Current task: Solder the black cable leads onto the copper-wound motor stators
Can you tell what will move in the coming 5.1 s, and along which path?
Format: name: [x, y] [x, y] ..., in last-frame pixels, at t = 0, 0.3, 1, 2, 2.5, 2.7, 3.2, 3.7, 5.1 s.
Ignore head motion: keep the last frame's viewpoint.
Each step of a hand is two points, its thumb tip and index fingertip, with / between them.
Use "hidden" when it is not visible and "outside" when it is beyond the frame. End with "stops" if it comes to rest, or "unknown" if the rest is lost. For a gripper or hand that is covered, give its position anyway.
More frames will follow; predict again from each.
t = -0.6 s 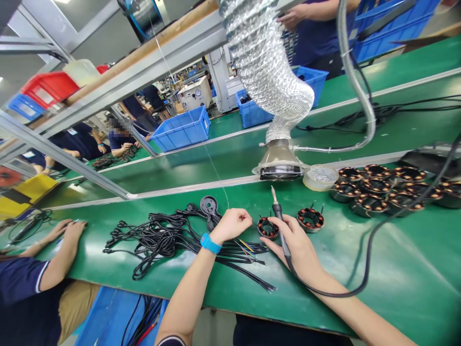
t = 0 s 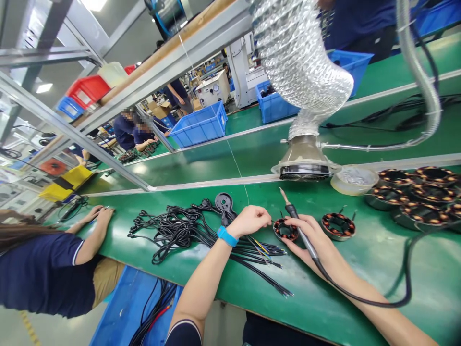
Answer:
soldering iron: [305, 238] [307, 239] [307, 238] [300, 232] [298, 219] [301, 219] [300, 223] [280, 226] [324, 228]
thin silver solder wire: [228, 140] [224, 142] [227, 143] [241, 127] [234, 123] [239, 122] [232, 138] [234, 138] [223, 139]
left hand: [272, 219]/[272, 226] [279, 217]/[276, 227] [277, 219]/[278, 223] [267, 213]/[265, 212] [275, 217]/[274, 214] [274, 213]/[276, 214] [273, 212]/[272, 212] [268, 219]/[275, 220] [263, 219]/[264, 222]
right hand: [287, 235]/[285, 222] [288, 235]/[285, 222] [288, 236]/[287, 222] [280, 231]/[283, 216] [279, 209]/[280, 202] [280, 211]/[283, 201] [277, 214]/[282, 205] [269, 220]/[262, 213] [299, 214]/[291, 207]

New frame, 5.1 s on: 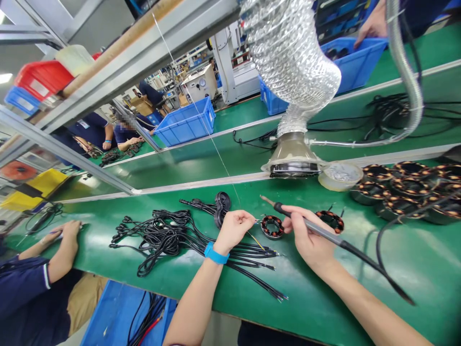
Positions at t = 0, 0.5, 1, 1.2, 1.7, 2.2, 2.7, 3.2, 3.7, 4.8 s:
soldering iron: [317, 229] [322, 234] [320, 239] [321, 236] [323, 236] [305, 231] [275, 227] [281, 229] [280, 224] [317, 248]
right hand: [291, 214]/[283, 208] [300, 219]/[287, 223] [296, 223]/[283, 227] [298, 220]/[285, 225] [300, 220]/[287, 223] [286, 217]/[276, 212] [266, 218]/[257, 209] [267, 221]/[262, 210] [263, 219]/[261, 208] [293, 229]/[282, 234]

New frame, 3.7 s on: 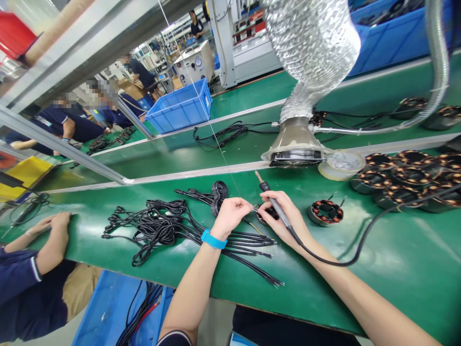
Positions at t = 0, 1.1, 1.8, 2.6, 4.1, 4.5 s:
soldering iron: [280, 213] [320, 237] [319, 237] [326, 233] [276, 222] [277, 223]
left hand: [252, 208]/[253, 210] [253, 211]/[255, 214] [254, 211]/[255, 214] [253, 210]/[255, 214] [263, 217]/[256, 220] [263, 216]/[257, 220]
right hand: [262, 208]/[261, 197] [296, 218]/[283, 223] [294, 218]/[281, 223] [301, 213]/[286, 218] [265, 215]/[258, 205] [265, 215]/[257, 206]

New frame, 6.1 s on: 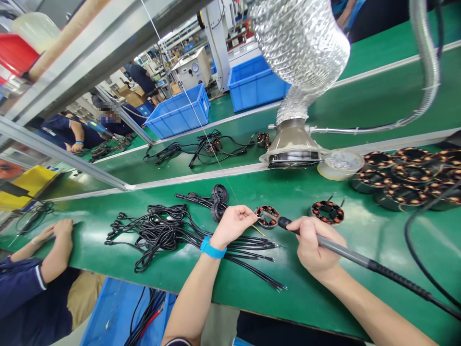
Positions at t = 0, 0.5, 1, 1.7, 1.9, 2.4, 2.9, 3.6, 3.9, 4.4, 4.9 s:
soldering iron: [333, 246] [327, 245] [333, 244] [277, 223] [279, 218] [286, 214] stops
thin silver solder wire: [204, 131] [204, 133] [205, 134] [205, 124] [202, 113] [199, 106] [212, 107] stops
copper-wound motor stator: [267, 216] [267, 216] [267, 216] [265, 218] [269, 213] [275, 211] stops
left hand: [261, 217]/[256, 221] [261, 216]/[256, 221] [261, 216]/[255, 221] [259, 217]/[254, 222] [256, 215]/[252, 221] [255, 217]/[249, 220] [253, 214]/[252, 222] [271, 202]/[264, 208] [272, 206]/[266, 214] [276, 211]/[262, 214] [276, 211]/[263, 216]
right hand: [303, 220]/[289, 228] [297, 221]/[285, 230] [303, 220]/[288, 226] [262, 221]/[259, 201] [266, 219]/[261, 202] [267, 217]/[267, 197] [280, 214]/[268, 200] stops

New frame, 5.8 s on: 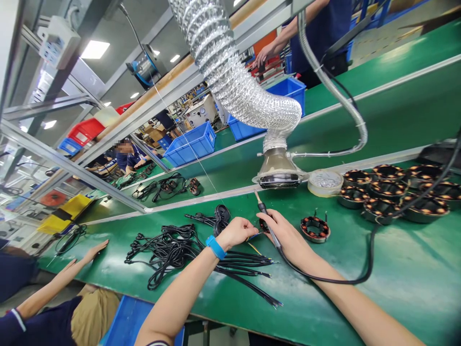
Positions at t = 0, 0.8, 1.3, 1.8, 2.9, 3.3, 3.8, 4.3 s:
soldering iron: [272, 230] [272, 230] [272, 230] [272, 231] [276, 231] [342, 247] [330, 240] [326, 247]
thin silver solder wire: [197, 159] [197, 159] [197, 159] [197, 159] [197, 159] [197, 159] [211, 164] [204, 166]
copper-wound motor stator: [266, 226] [266, 225] [265, 225] [265, 225] [265, 219] [269, 214] stops
copper-wound motor stator: [315, 229] [315, 229] [315, 229] [315, 229] [315, 229] [315, 230] [314, 230] [308, 235]
left hand: [259, 231]/[252, 236] [262, 231]/[259, 236] [263, 234]/[255, 235] [266, 230]/[260, 239] [262, 212]/[262, 220] [257, 235]/[261, 238] [252, 207]/[251, 214] [258, 209]/[256, 218]
right hand: [272, 231]/[257, 217] [271, 230]/[258, 216] [271, 230]/[258, 216] [270, 229]/[258, 216] [264, 226]/[259, 212] [317, 238]/[323, 222] [309, 233]/[319, 218] [304, 241]/[308, 224]

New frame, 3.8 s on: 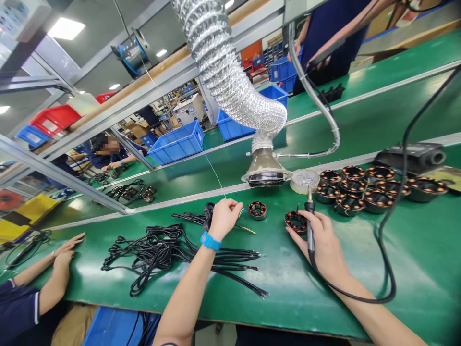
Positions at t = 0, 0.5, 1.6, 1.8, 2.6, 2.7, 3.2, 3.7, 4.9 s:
soldering iron: [310, 231] [307, 237] [290, 244] [293, 244] [294, 244] [294, 244] [290, 242] [265, 232] [261, 228]
thin silver solder wire: [207, 158] [198, 160] [196, 157] [199, 158] [204, 157] [211, 158] [204, 152] [196, 155] [205, 160]
copper-wound motor stator: [296, 223] [291, 228] [277, 240] [276, 240] [276, 239] [276, 239] [274, 238] [256, 228] hidden
left hand: [242, 204]/[241, 210] [247, 205]/[245, 214] [265, 226]/[262, 237] [260, 228]/[261, 235] [261, 223]/[264, 233] [255, 225]/[260, 232] [236, 226]/[239, 228] [239, 222]/[243, 224] [240, 227]/[240, 226]
right hand: [293, 226]/[301, 212] [289, 233]/[292, 217] [271, 245]/[275, 227] [274, 244]/[278, 227] [275, 244]/[276, 227] [275, 244]/[276, 227] [272, 243]/[276, 226] [253, 230]/[252, 216] [247, 225]/[248, 213]

